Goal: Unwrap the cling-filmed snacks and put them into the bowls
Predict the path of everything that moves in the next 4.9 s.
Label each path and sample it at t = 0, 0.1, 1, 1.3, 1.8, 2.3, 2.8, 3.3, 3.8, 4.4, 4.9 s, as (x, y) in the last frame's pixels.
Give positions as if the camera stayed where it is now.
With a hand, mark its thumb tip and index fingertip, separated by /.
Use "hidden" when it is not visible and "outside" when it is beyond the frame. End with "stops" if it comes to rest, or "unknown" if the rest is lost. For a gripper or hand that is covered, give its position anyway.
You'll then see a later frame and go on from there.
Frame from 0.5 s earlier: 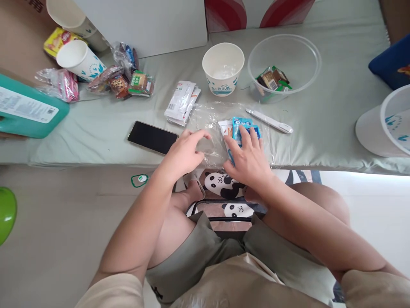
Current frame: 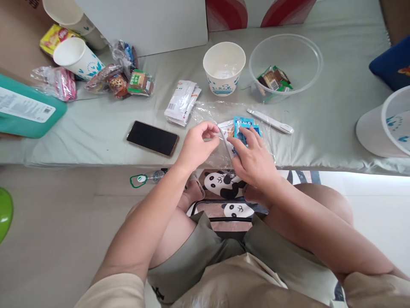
bunch of blue and white snack packets: (240, 135) (240, 134) (255, 124) (257, 117) (322, 99) (276, 69) stops
clear cling film sheet: (221, 135) (222, 136) (226, 139) (232, 131) (238, 138) (240, 140) (233, 154) (235, 134) (228, 130) (226, 134) (226, 132)
left hand: (217, 140)/(218, 134) (219, 138)/(215, 135) (207, 129)/(196, 135) (211, 129)/(201, 135) (210, 148)/(206, 140) (207, 149)/(207, 141) (201, 155)/(205, 145) (196, 130)/(191, 135) (193, 129)/(184, 109) (183, 127)/(183, 107) unknown
right hand: (236, 155)/(227, 140) (234, 152)/(229, 142) (262, 136)/(250, 115) (262, 135)/(251, 125) (315, 114)/(350, 77) (284, 75)/(284, 56) (267, 122)/(273, 100) (298, 96)/(290, 102) (260, 129)/(282, 102) (267, 128)/(278, 107) (267, 122)/(272, 105)

